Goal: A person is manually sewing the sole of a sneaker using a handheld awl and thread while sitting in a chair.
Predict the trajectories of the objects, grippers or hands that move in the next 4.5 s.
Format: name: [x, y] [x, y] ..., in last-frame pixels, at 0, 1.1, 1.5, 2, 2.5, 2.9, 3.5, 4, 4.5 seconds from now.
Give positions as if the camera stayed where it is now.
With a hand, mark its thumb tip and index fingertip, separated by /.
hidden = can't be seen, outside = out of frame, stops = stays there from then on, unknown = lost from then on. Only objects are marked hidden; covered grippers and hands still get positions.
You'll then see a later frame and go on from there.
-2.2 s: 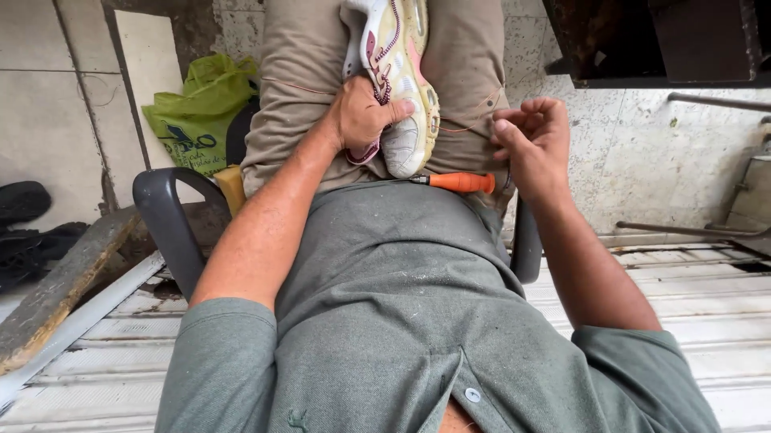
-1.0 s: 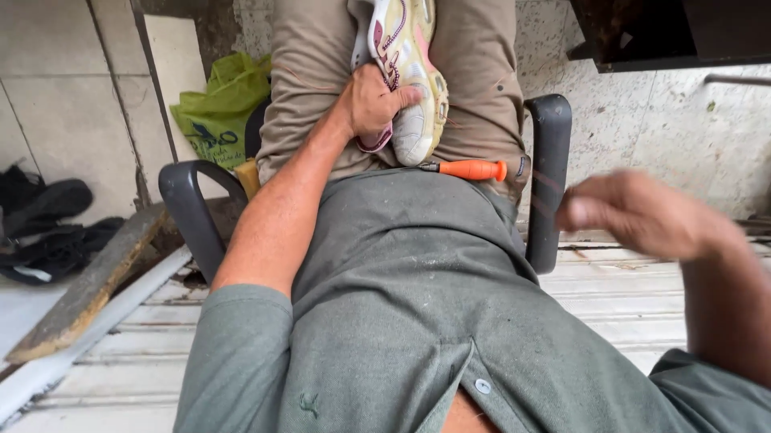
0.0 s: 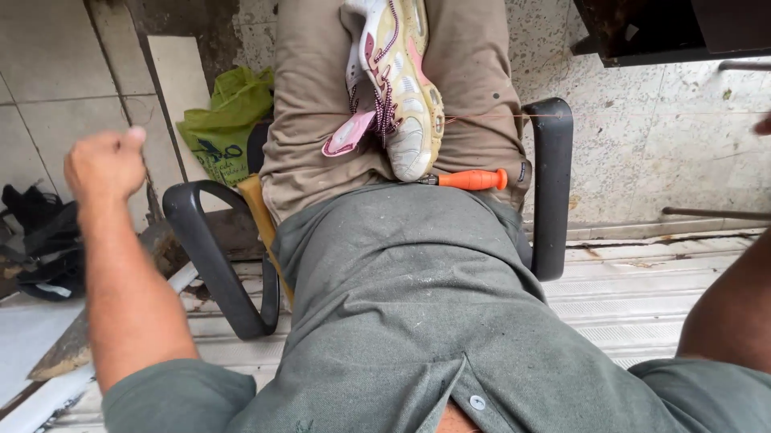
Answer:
orange-handled awl: [467, 179] [467, 179] [467, 179] [467, 179] [457, 178] [536, 190] [512, 177] [489, 162] [477, 165]
thin brown sewing thread: [482, 117] [457, 142] [450, 150] [484, 104] [467, 125] stops
right hand: [731, 104]/[727, 113] [415, 161]/[457, 146] [466, 196]/[464, 164] [521, 71]/[528, 105] [464, 198]/[458, 177] [543, 208]/[526, 178] [514, 190]/[499, 166] [504, 179]/[491, 161] [501, 189]/[477, 163]

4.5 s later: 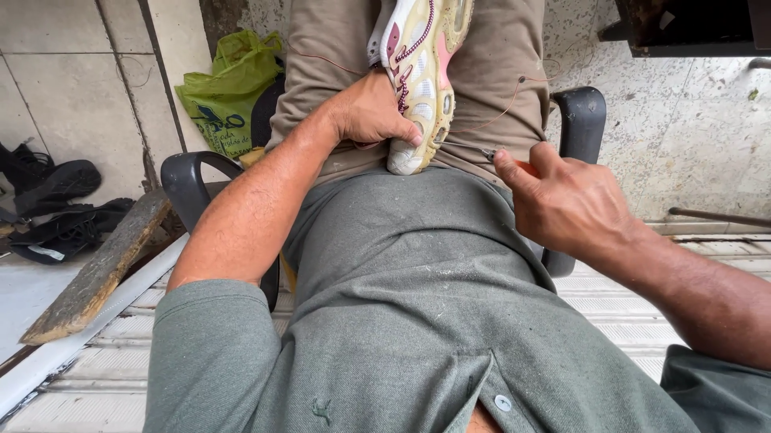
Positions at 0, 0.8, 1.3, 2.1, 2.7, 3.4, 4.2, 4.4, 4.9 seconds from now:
white and pink sneaker: [424, 70] [426, 76] [423, 75] [421, 76] [417, 75] [419, 72] [431, 64] [431, 64] [438, 59]
orange-handled awl: [499, 156] [503, 158] [497, 156] [497, 155] [493, 154] [523, 178] [585, 162] [602, 158] [648, 146]
left hand: [417, 142]/[428, 95] [418, 148]/[430, 114] [416, 145]/[426, 112] [413, 145]/[427, 109] [413, 145]/[423, 103] [424, 140]/[421, 101] [432, 141]/[419, 92] [439, 141]/[430, 82] [460, 133]/[440, 86]
right hand: [521, 184]/[498, 154] [523, 181]/[498, 155] [510, 181]/[491, 156] [503, 181]/[487, 158] [497, 181]/[484, 158] [492, 182]/[490, 172] [441, 148]/[472, 147] [449, 141]/[470, 144] [507, 119]/[511, 126]

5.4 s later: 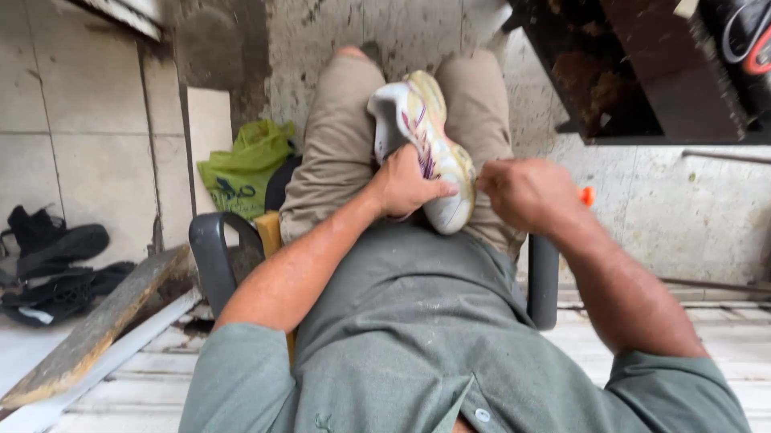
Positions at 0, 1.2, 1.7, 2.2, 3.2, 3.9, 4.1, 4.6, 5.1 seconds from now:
orange-handled awl: [584, 196] [581, 193] [575, 214] [574, 217] [568, 192] [519, 232] [529, 219] hidden hidden
thin brown sewing thread: hidden [485, 188] [476, 195] [474, 199] [468, 183] [481, 212] [467, 210] [485, 194] [494, 186]
left hand: [457, 190]/[431, 160] [440, 187]/[410, 177] [458, 197]/[463, 197] [449, 212]/[455, 199] [449, 176]/[425, 178] [405, 196]/[374, 155] [372, 132]/[374, 128] [454, 218]/[447, 173] [451, 221]/[445, 176]
right hand: [485, 186]/[490, 187] [486, 192]/[490, 193] [479, 194]/[491, 203] [478, 193]/[491, 201] [458, 203]/[502, 196] [494, 245]/[511, 218] [474, 217]/[476, 209] [522, 266]/[517, 250] [564, 316]/[570, 315]

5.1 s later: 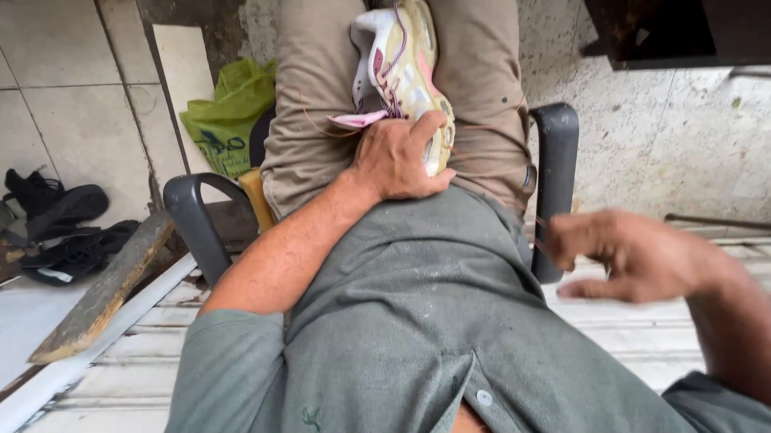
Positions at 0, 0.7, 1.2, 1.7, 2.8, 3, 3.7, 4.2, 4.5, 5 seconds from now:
white and pink sneaker: [411, 87] [407, 88] [407, 88] [413, 85] [407, 99] [407, 99] [407, 99] [406, 92] [413, 95] [397, 75]
orange-handled awl: hidden [504, 162] [574, 196] hidden hidden hidden hidden [539, 142] [533, 188] [489, 178]
thin brown sewing thread: [494, 135] [466, 130] [490, 150] [498, 149] [460, 131] [468, 136] [461, 142] [476, 88] stops
left hand: [447, 174]/[439, 122] [333, 11]/outside unknown
right hand: [569, 284]/[576, 281] [488, 150]/[478, 129] [560, 170]/[562, 152] [646, 121]/[663, 98] [479, 170]/[486, 139] [495, 151]/[513, 172] [475, 143]/[487, 159] [525, 86]/[544, 72] [505, 204]/[511, 180] [488, 190]/[485, 163]

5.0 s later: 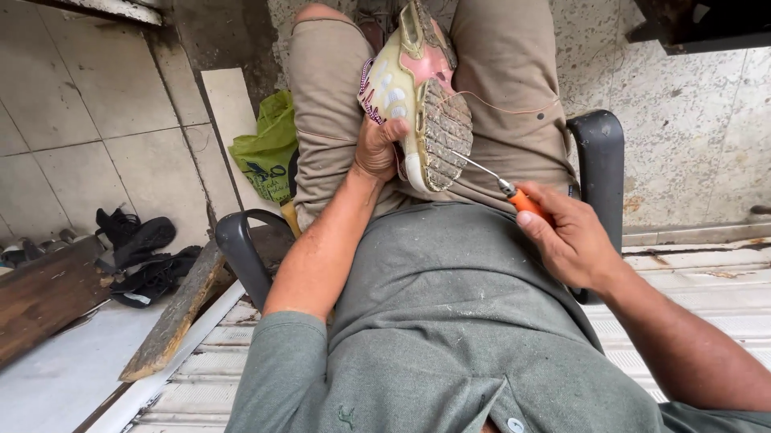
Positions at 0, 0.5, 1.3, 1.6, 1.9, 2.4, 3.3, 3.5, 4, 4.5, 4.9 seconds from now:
white and pink sneaker: [417, 101] [420, 104] [428, 106] [425, 104] [419, 112] [417, 138] [435, 158] [433, 162] [426, 162] [421, 163] [420, 163]
orange-handled awl: [518, 198] [504, 191] [526, 186] [527, 186] [534, 194] [549, 213] [537, 224] [531, 222] [529, 220] [528, 228] [538, 228]
left hand: [399, 82]/[420, 82] [444, 126]/[408, 78] [464, 156]/[433, 101] [457, 155]/[426, 107] [463, 159]/[433, 116] [395, 235]/[383, 182] [467, 217]/[483, 151] stops
right hand: [518, 212]/[513, 182] [506, 205]/[497, 174] [530, 208]/[527, 172] [537, 206]/[529, 173] [544, 210]/[535, 176] [558, 239]/[552, 207] [547, 239]/[541, 209] [541, 239]/[533, 208] [538, 238]/[531, 205] [537, 240]/[528, 206] [545, 245]/[538, 214]

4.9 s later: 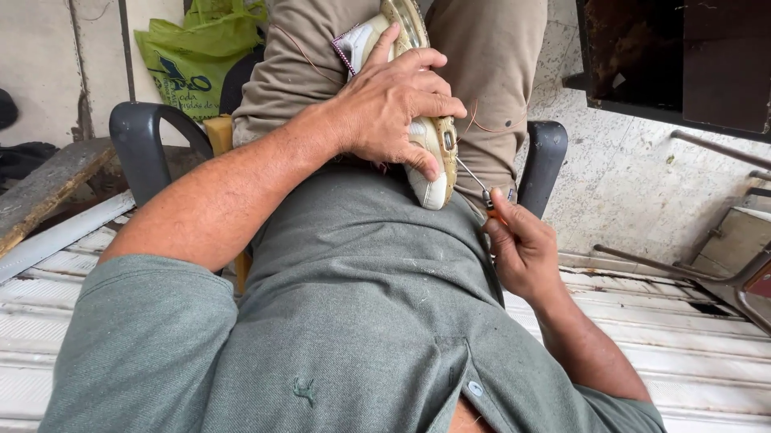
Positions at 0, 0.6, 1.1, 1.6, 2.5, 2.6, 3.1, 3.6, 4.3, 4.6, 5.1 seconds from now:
white and pink sneaker: [412, 106] [414, 105] [418, 102] [431, 99] [427, 102] [427, 102] [427, 102] [427, 102] [427, 102] [412, 89] [416, 91]
orange-handled awl: [490, 207] [498, 190] [499, 197] [493, 220] hidden hidden hidden hidden [463, 198] [469, 196] [500, 227]
thin brown sewing thread: [479, 125] [479, 125] [479, 125] [479, 125] [475, 117] [473, 114] [468, 122] [373, 74] [439, 103] [309, 62] [309, 63]
left hand: [438, 180]/[465, 114] [440, 174]/[469, 110] [444, 172]/[470, 105] [450, 177]/[465, 79] [440, 66]/[437, 70] [445, 83]/[459, 84] [450, 78]/[490, 108] [341, 9]/[329, 17] [394, 78]/[393, 100] [440, 131]/[441, 143] [434, 134]/[424, 142]
right hand: [492, 223]/[495, 193] [503, 213]/[500, 182] [498, 212]/[494, 179] [477, 167]/[469, 161] [470, 162]/[467, 155] [469, 162]/[465, 154] [473, 160]/[465, 154] [478, 157]/[468, 151] [472, 161]/[463, 148] [471, 161]/[463, 150] [463, 155]/[470, 166]

